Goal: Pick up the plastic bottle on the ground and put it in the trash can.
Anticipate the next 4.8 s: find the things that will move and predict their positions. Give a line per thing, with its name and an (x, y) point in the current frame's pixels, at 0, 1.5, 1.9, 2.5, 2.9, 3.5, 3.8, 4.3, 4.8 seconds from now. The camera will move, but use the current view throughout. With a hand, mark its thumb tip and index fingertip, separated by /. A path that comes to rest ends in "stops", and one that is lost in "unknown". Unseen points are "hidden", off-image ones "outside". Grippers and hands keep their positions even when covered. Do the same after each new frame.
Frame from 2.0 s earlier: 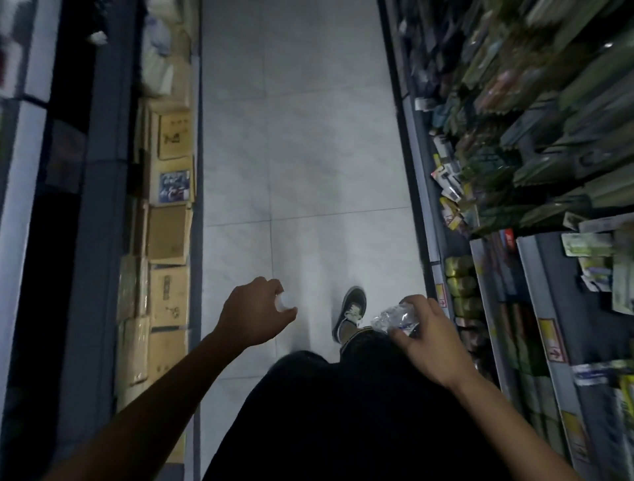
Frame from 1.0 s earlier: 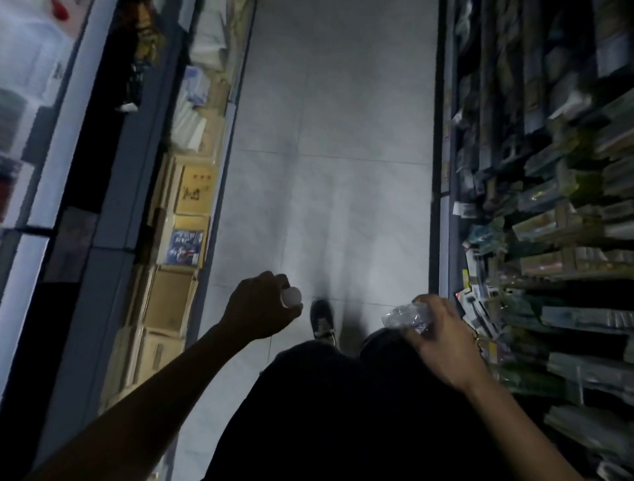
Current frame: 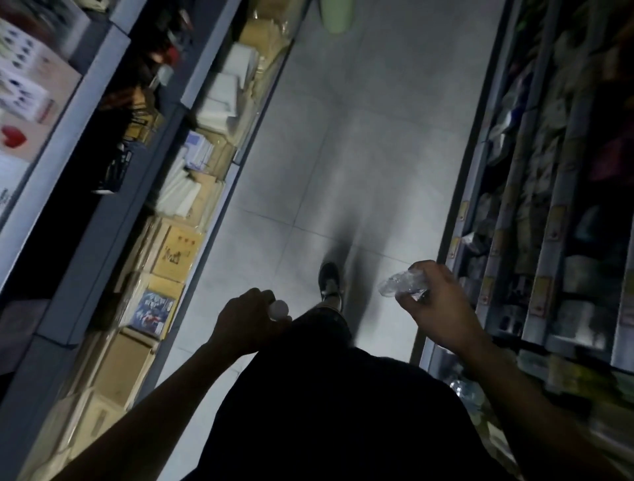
clear bottle with blue label: (277, 310) outside outside outside outside outside outside outside outside
crushed clear plastic bottle: (405, 284) outside outside outside outside outside outside outside outside
left hand: (292, 312)/(271, 307) outside outside outside outside outside outside outside outside
right hand: (401, 293)/(411, 270) outside outside outside outside outside outside outside outside

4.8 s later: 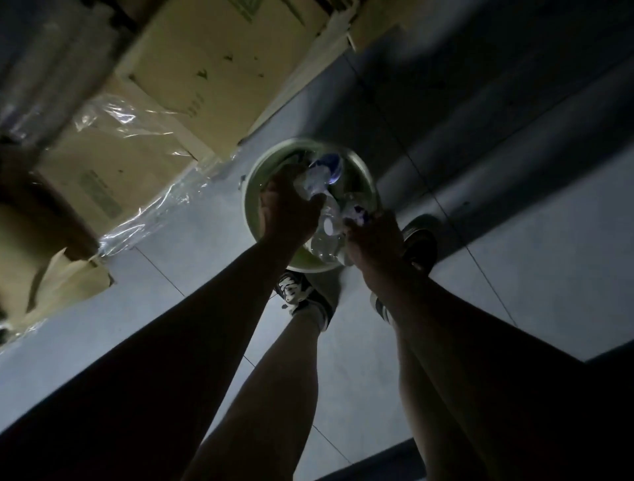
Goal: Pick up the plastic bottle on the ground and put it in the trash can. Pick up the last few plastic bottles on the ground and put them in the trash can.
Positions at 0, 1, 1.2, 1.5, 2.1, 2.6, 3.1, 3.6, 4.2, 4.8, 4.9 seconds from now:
clear bottle with blue label: (317, 176) (300, 180) (300, 180) (300, 180) hidden hidden hidden hidden hidden hidden hidden

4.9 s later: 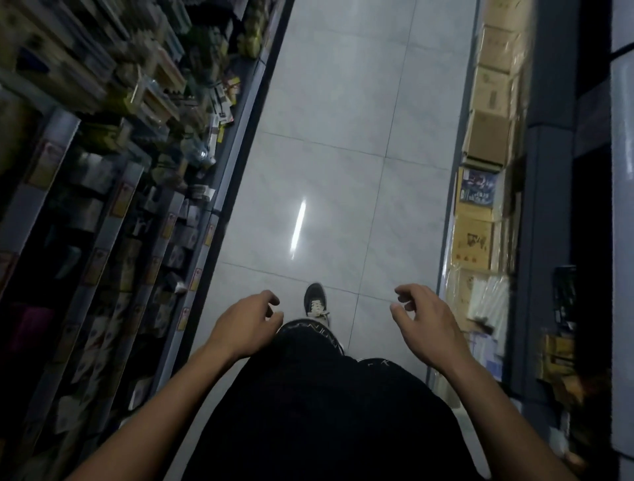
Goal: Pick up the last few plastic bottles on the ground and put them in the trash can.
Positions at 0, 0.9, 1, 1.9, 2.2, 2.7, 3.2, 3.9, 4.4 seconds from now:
left hand: (282, 310)/(278, 298) (362, 84)/(352, 90) (357, 71)/(347, 78) outside outside outside outside outside outside
right hand: (394, 303)/(397, 291) (464, 85)/(462, 84) (459, 55)/(458, 55) outside outside outside outside outside outside

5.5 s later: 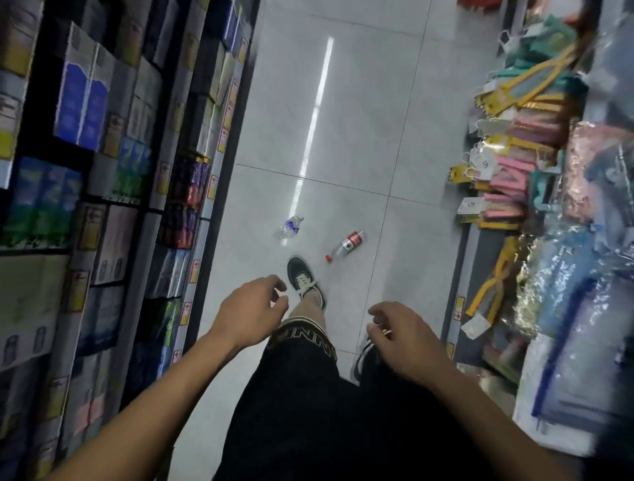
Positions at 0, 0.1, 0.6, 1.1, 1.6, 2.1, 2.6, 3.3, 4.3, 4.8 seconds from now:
small bottle with blue label and white cap: (290, 227) (290, 227) (290, 227) (301, 228) (316, 207) (351, 149) (365, 148) (404, 350) outside outside
bottle with red label and red cap: (348, 245) (348, 245) (348, 245) (348, 239) (352, 215) (407, 163) (463, 198) outside outside outside
left hand: (285, 290)/(285, 284) (286, 262)/(286, 259) (303, 240)/(293, 233) (306, 234)/(294, 226) (321, 212)/(310, 213) (359, 165)/(336, 153) (363, 168)/(353, 142) (390, 356)/(406, 329) outside outside
right hand: (368, 320)/(368, 308) (355, 297)/(355, 291) (332, 248)/(338, 251) (337, 244)/(352, 245) (345, 233)/(359, 226) (402, 196)/(421, 179) (434, 238)/(477, 219) outside outside outside

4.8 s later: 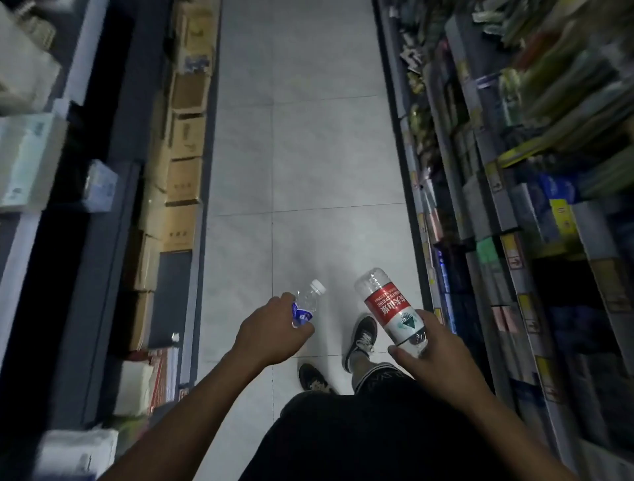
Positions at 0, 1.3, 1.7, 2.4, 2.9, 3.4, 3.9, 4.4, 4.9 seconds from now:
small bottle with blue label and white cap: (304, 306) (279, 77) (305, 23) outside outside outside outside outside outside
bottle with red label and red cap: (393, 310) (359, 70) outside outside outside outside outside outside outside
left hand: (312, 315)/(300, 304) (282, 82)/(275, 84) (309, 27)/(300, 30) outside outside outside outside outside outside
right hand: (393, 346)/(407, 315) (354, 88)/(367, 76) (369, 13)/(380, 6) outside outside outside outside outside outside

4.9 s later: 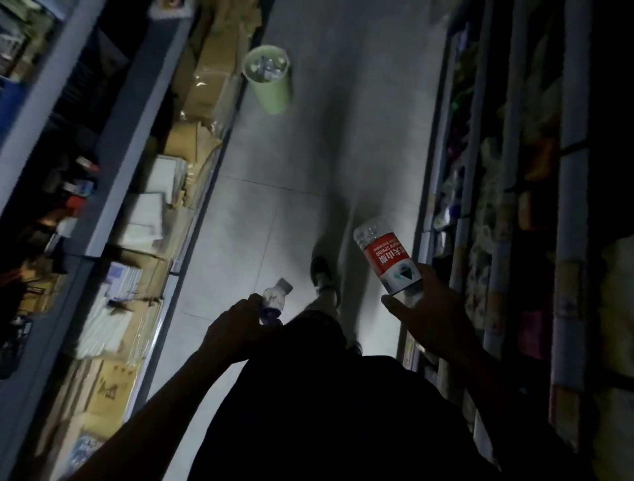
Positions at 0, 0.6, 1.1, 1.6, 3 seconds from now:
small bottle with blue label and white cap: (273, 303) (308, 125) (332, 48) outside (261, 11)
bottle with red label and red cap: (389, 261) (410, 133) (425, 19) outside outside
left hand: (280, 320)/(263, 312) (309, 135)/(300, 127) (338, 55)/(324, 52) outside (264, 1)/(262, 16)
right hand: (382, 301)/(406, 270) (398, 158)/(423, 143) (420, 34)/(438, 23) outside outside

